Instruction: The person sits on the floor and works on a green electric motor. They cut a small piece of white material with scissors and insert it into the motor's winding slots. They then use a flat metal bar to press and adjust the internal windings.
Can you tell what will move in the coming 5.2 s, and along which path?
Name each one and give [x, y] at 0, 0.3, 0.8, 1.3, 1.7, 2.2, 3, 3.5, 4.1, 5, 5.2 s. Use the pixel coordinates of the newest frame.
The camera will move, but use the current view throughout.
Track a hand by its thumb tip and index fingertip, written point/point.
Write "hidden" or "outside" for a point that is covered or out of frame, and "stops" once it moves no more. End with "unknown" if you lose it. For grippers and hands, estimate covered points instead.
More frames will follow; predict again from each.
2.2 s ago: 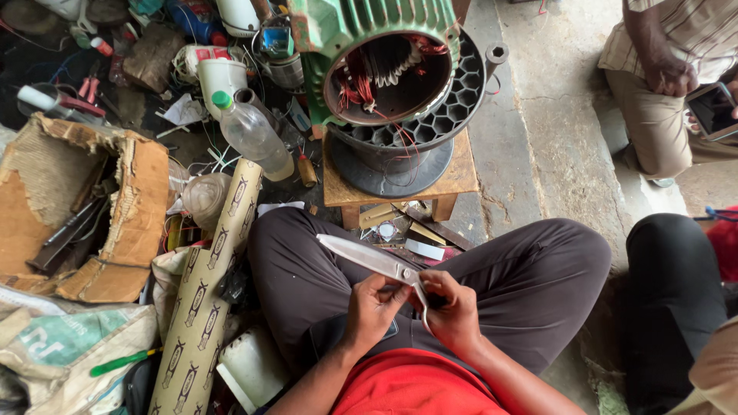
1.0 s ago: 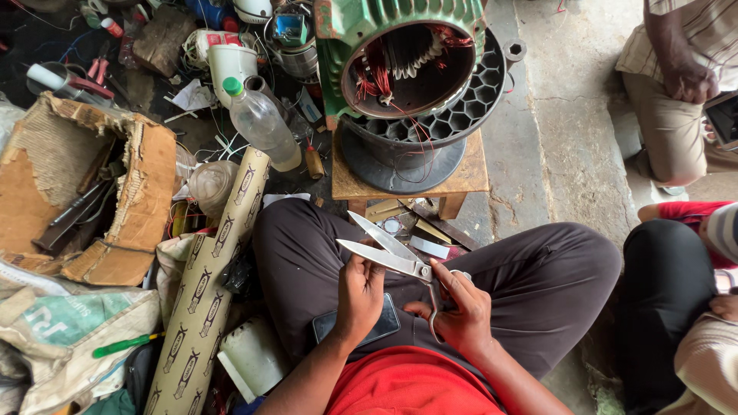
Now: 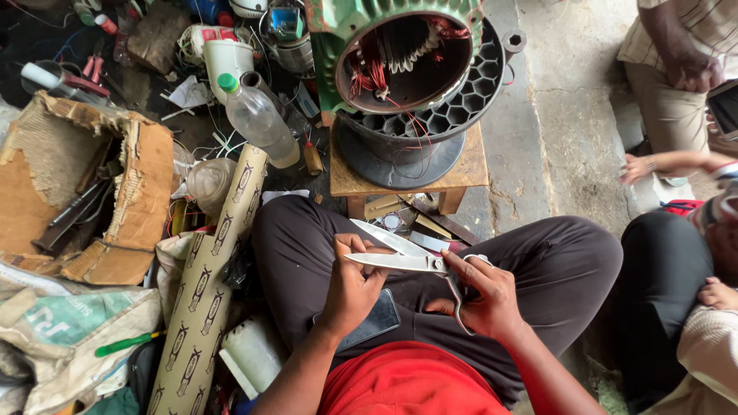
large metal scissors: [430, 263] [430, 262] [432, 264] [451, 246] [441, 257] stops
small white insulation strip: hidden hidden hidden [389, 239] [401, 251] [417, 266] [418, 284] [415, 284] [421, 275] [406, 276] [407, 278]
left hand: [394, 264]/[393, 255] [394, 263]/[393, 253] [397, 265]/[399, 256] [384, 247]/[378, 238] [401, 267]/[398, 261] [414, 282]/[411, 269] [429, 292]/[421, 269] [426, 292]/[420, 275] [419, 285]/[413, 253] [411, 283]/[408, 257] [411, 283]/[406, 256]
right hand: [428, 308]/[447, 249] [429, 310]/[446, 249] [428, 313]/[446, 250] [451, 289]/[463, 243] [454, 289]/[447, 264] [419, 281]/[423, 273] [423, 288]/[429, 281] [426, 293]/[429, 277] [427, 286]/[428, 265] [427, 287]/[428, 274] [427, 288]/[427, 274]

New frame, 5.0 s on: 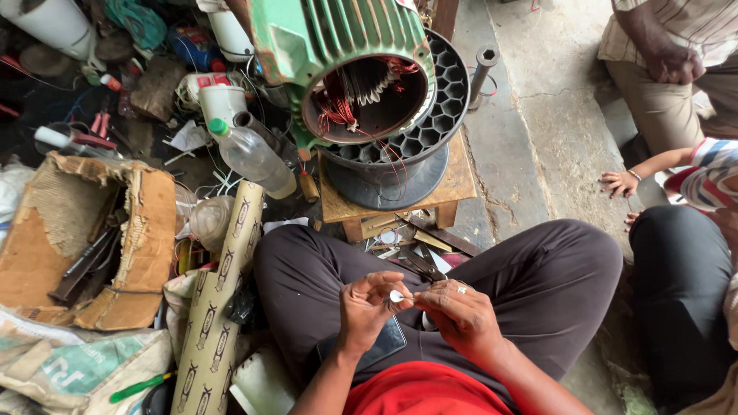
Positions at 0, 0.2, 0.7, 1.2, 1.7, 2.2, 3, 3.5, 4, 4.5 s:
small white insulation strip: [400, 296] [401, 298] [397, 297] [394, 298] [400, 290] [394, 289] [405, 285] [464, 297] [444, 250] [462, 214]
green electric motor housing: [349, 58] [349, 58] [349, 58] [349, 58] [349, 58] [349, 58] [349, 58] [349, 58] [364, 32] [367, 33]
left hand: [407, 302]/[401, 276] [407, 302]/[399, 276] [389, 292]/[373, 272] [374, 287]/[356, 275] [415, 308]/[419, 289] [397, 291]/[399, 290] [394, 279]/[391, 269] [368, 273]/[356, 260] [234, 12]/[306, 17] [297, 9]/[330, 31]
right hand: [421, 305]/[420, 292] [422, 306]/[420, 292] [417, 314]/[422, 302] [420, 316]/[442, 319] [427, 308]/[442, 306] [420, 311]/[439, 313] [428, 297]/[424, 281] [479, 298]/[483, 291] [465, 262]/[458, 254] [479, 232]/[482, 219]

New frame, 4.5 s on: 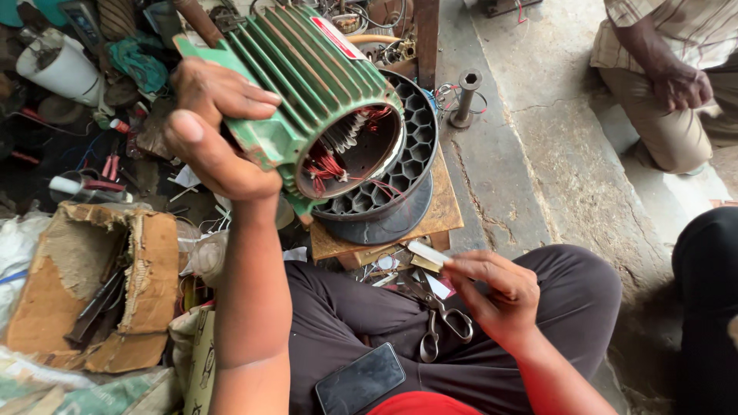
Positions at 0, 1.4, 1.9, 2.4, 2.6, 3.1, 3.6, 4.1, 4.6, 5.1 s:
small white insulation strip: [430, 254] [367, 152] [433, 241] [428, 240] [414, 252] [412, 268] [407, 261] [440, 270] [429, 192] [390, 176]
left hand: [204, 120]/[261, 112] [262, 176]/[280, 153] [408, 255]/[394, 227] [416, 258]/[405, 235] [420, 264]/[408, 247] [417, 272]/[403, 255] [400, 265]/[381, 250] [394, 275]/[383, 267] [384, 240]/[361, 216] [427, 246]/[345, 192]
right hand: [449, 271]/[450, 260] [378, 171]/[374, 151] [447, 250]/[443, 240] [427, 251]/[424, 229] [421, 263]/[424, 236] [434, 276]/[428, 256] [432, 270]/[438, 257] [475, 291]/[436, 254] [419, 200]/[415, 178] [377, 181]/[374, 156]

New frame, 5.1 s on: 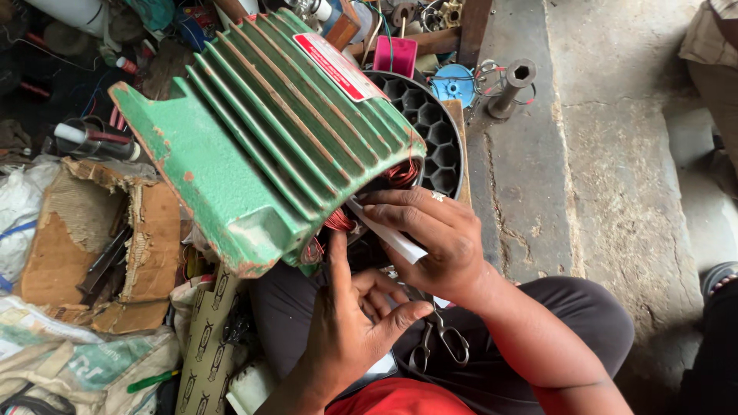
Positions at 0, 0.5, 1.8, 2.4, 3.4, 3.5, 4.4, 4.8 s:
small white insulation strip: [390, 233] [385, 245] [386, 247] [387, 249] [369, 223] [365, 222] [397, 247] [397, 247]
green electric motor housing: [283, 133] [283, 133] [283, 133] [283, 133] [306, 144] [299, 144] [298, 162] [285, 149]
left hand: [423, 314]/[341, 226] [415, 322]/[348, 229] [424, 309]/[344, 230] [418, 303]/[343, 227] [282, 344]/[287, 201] [253, 336]/[278, 199] outside/[112, 187] [76, 206]/[162, 222]
right hand: [375, 232]/[372, 210] [372, 239]/[361, 216] [374, 240]/[355, 215] [371, 242]/[356, 217] [373, 226]/[371, 211] [380, 232]/[380, 210] [428, 175]/[422, 118] [417, 116]/[383, 70]

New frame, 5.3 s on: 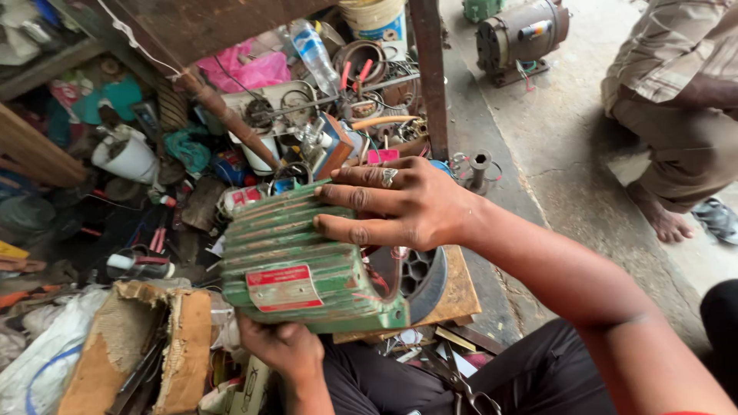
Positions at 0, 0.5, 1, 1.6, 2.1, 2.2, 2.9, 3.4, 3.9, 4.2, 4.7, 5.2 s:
small white insulation strip: [396, 257] [396, 232] hidden hidden hidden hidden hidden hidden hidden hidden hidden hidden
green electric motor housing: [309, 259] [283, 228] [267, 204] [269, 205] [271, 204] [274, 206] [270, 207] [275, 203] [277, 206] stops
left hand: [285, 321]/[259, 270] [203, 260]/[216, 218] [199, 170]/[210, 153] [204, 169]/[213, 154] [206, 165]/[211, 152] [208, 164]/[214, 151] [201, 164]/[204, 152] [205, 169]/[207, 159] [225, 161]/[225, 151] [263, 148]/[259, 135] [285, 146]/[272, 146] [281, 149]/[271, 150]
right hand: [359, 234]/[325, 223] [397, 226]/[404, 206] [386, 203]/[375, 196] [390, 207]/[373, 195] [389, 205]/[376, 192] [388, 209]/[375, 194] [391, 211]/[375, 194] [387, 206]/[378, 196] [392, 211]/[379, 197] [396, 210]/[380, 195] [398, 210]/[384, 197] [389, 215]/[374, 198]

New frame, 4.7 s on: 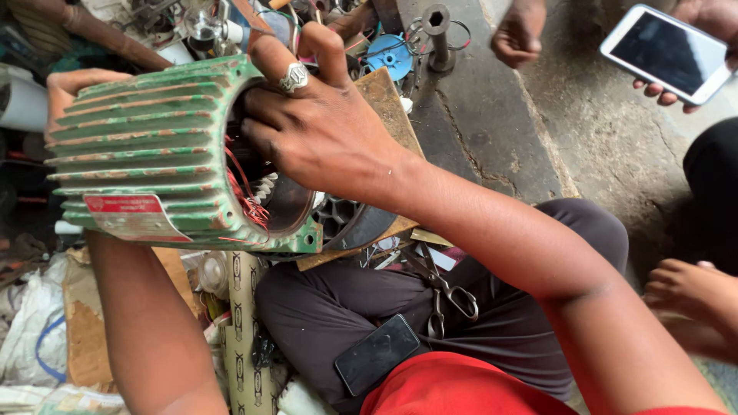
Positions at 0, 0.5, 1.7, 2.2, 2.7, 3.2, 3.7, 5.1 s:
small white insulation strip: hidden hidden [249, 130] [264, 128] [268, 128] [272, 129] [276, 130] [241, 125]
left hand: [126, 83]/[112, 87] [119, 89]/[109, 94] [120, 101]/[110, 103] [118, 98]/[103, 101] [82, 106]/[73, 111] [80, 108]/[71, 113] [91, 123]/[83, 126] [124, 99]/[115, 99]
right hand: [282, 137]/[263, 123] [275, 145]/[250, 128] [311, 210]/[266, 166] [319, 206]/[271, 175] [273, 145]/[257, 129] [270, 158]/[247, 136] [319, 201]/[283, 172] [283, 160]/[267, 139]

